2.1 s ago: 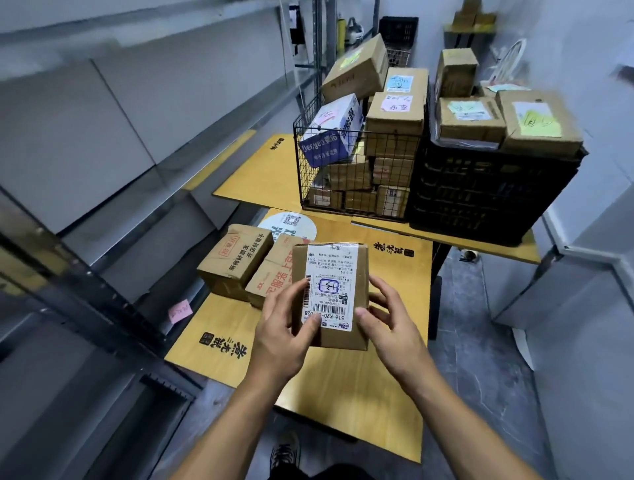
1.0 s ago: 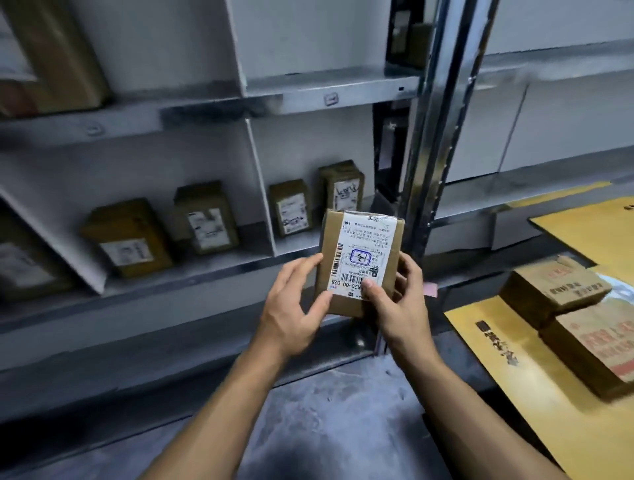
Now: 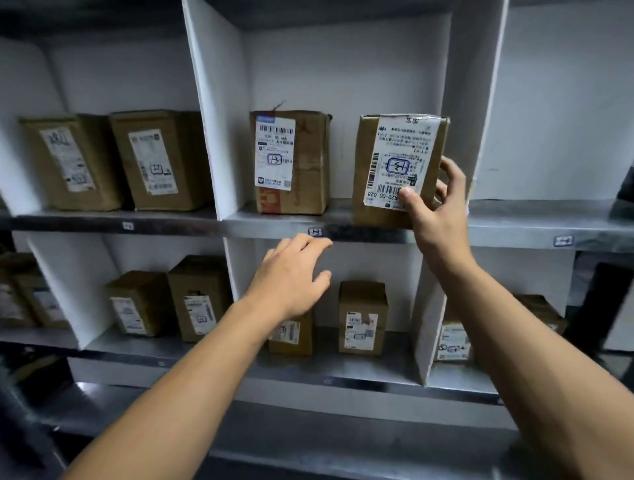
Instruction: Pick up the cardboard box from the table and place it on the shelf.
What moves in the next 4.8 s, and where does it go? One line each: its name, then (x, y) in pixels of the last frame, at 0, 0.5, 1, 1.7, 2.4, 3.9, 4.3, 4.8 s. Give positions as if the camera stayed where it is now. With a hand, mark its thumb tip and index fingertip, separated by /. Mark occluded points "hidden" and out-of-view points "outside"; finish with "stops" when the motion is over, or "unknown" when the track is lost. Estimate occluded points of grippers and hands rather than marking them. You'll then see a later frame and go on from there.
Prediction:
small brown box with white label: (398, 172) (379, 170) (372, 175) stops
left hand: (329, 266)/(330, 234) (344, 226)/(344, 196) (345, 230)/(344, 200) (339, 331)/(343, 299) outside outside outside unknown
right hand: (404, 187)/(437, 160) (387, 181)/(411, 152) (375, 191)/(402, 159) (408, 332)/(417, 310) outside outside unknown

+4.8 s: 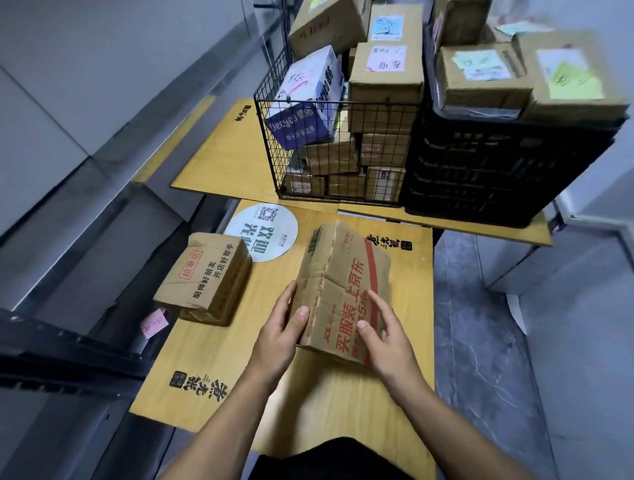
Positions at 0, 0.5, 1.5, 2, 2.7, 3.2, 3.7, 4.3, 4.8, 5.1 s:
flat cardboard box with red stripe: (344, 292) (345, 290) (308, 300) (215, 324) hidden hidden hidden hidden hidden hidden
left hand: (309, 306)/(297, 281) (314, 317)/(315, 294) (289, 339)/(273, 304) (222, 367)/(191, 330) outside unknown
right hand: (361, 320)/(365, 290) (350, 314)/(360, 288) (339, 325)/(352, 287) (267, 342)/(277, 294) outside unknown

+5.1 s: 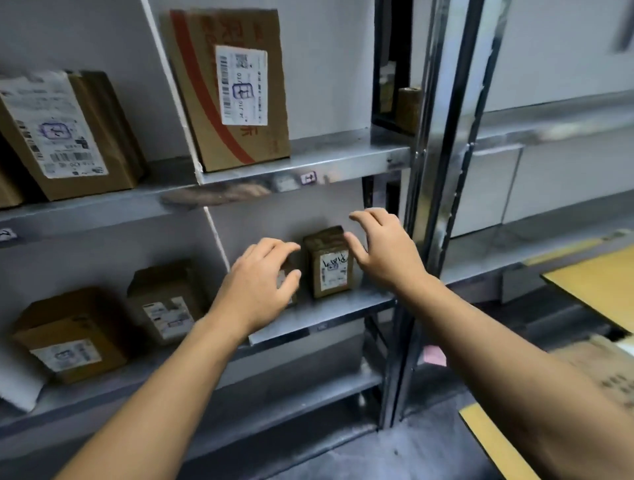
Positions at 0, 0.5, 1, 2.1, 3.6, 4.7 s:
crumpled box with black print: (597, 369) (597, 369) (597, 369) outside outside outside
left hand: (294, 272)/(296, 247) (466, 322)/(469, 300) (572, 371)/(570, 350) (629, 418)/outside outside outside
right hand: (348, 236)/(353, 219) (512, 341)/(521, 327) (618, 410)/(627, 395) outside outside outside

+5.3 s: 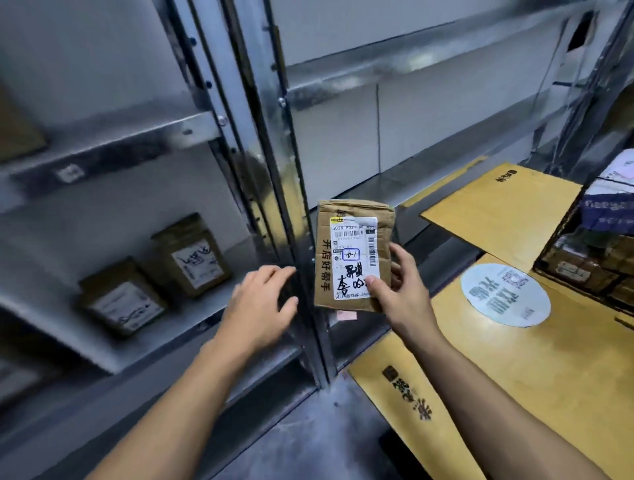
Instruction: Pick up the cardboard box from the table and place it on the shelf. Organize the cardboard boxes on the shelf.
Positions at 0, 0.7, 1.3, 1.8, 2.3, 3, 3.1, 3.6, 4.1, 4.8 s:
crumpled box with black print: (354, 255) (2, 42) (72, 41) (83, 47) (72, 39) hidden hidden hidden hidden hidden
left hand: (293, 296)/(291, 265) (34, 221)/(10, 168) (25, 160)/(3, 117) (62, 160)/(45, 127) (34, 197)/(13, 157) unknown
right hand: (365, 275)/(385, 241) (86, 100)/(98, 22) (118, 63)/(119, 6) (122, 72)/(123, 21) (122, 127)/(121, 91) outside unknown

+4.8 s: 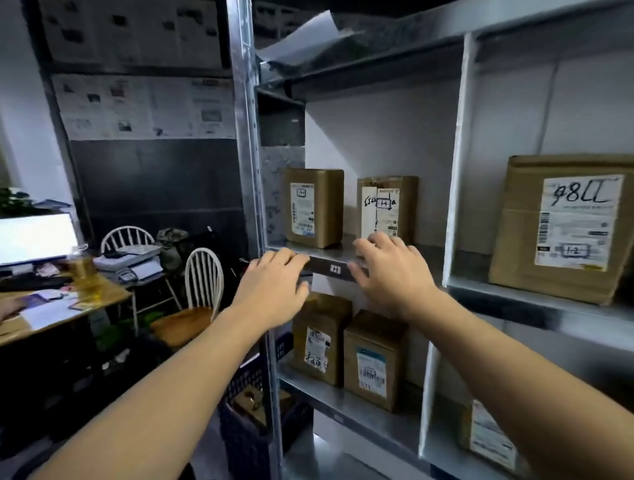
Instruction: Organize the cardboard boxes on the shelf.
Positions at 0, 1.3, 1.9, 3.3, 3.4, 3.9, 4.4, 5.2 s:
small taped box with scribbled label: (386, 210) (386, 216) (373, 212) (386, 218) stops
cardboard box marked 98LL: (567, 228) (567, 228) (567, 228) (567, 228) (567, 228) (567, 228) (567, 228) (543, 225)
left hand: (306, 279)/(306, 251) (338, 185)/(327, 164) (301, 190)/(291, 168) (375, 198)/(378, 177) (377, 198)/(380, 176) (364, 195)/(367, 171) (516, 204)/(529, 163) (520, 194)/(521, 154)
right hand: (348, 263)/(355, 247) (358, 199)/(374, 175) (316, 186)/(327, 162) (398, 194)/(408, 176) (400, 194)/(412, 176) (402, 210)/(418, 194) (607, 215)/outside (585, 193)/(604, 152)

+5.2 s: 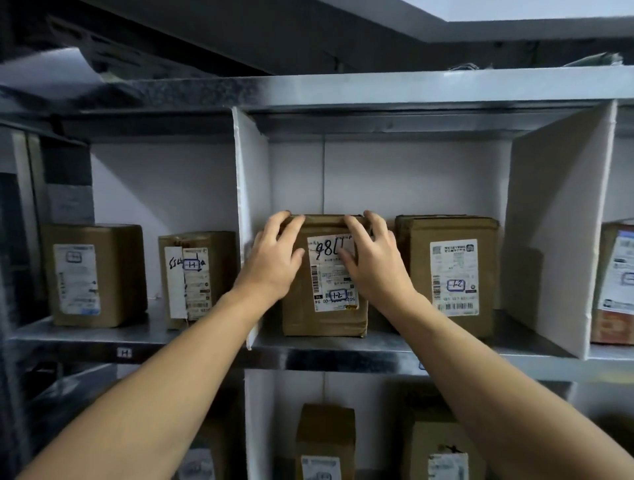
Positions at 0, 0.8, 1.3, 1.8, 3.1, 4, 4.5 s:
large brown box with white label: (448, 275) (448, 275) (450, 277) (471, 279) stops
left hand: (301, 250)/(298, 215) (371, 246)/(369, 215) (433, 242)/(425, 211) (453, 244)/(446, 214) (494, 285)/(482, 252) outside outside
right hand: (343, 248)/(350, 216) (441, 264)/(448, 235) (484, 247)/(487, 215) (491, 252)/(496, 221) (568, 306)/(562, 276) outside outside

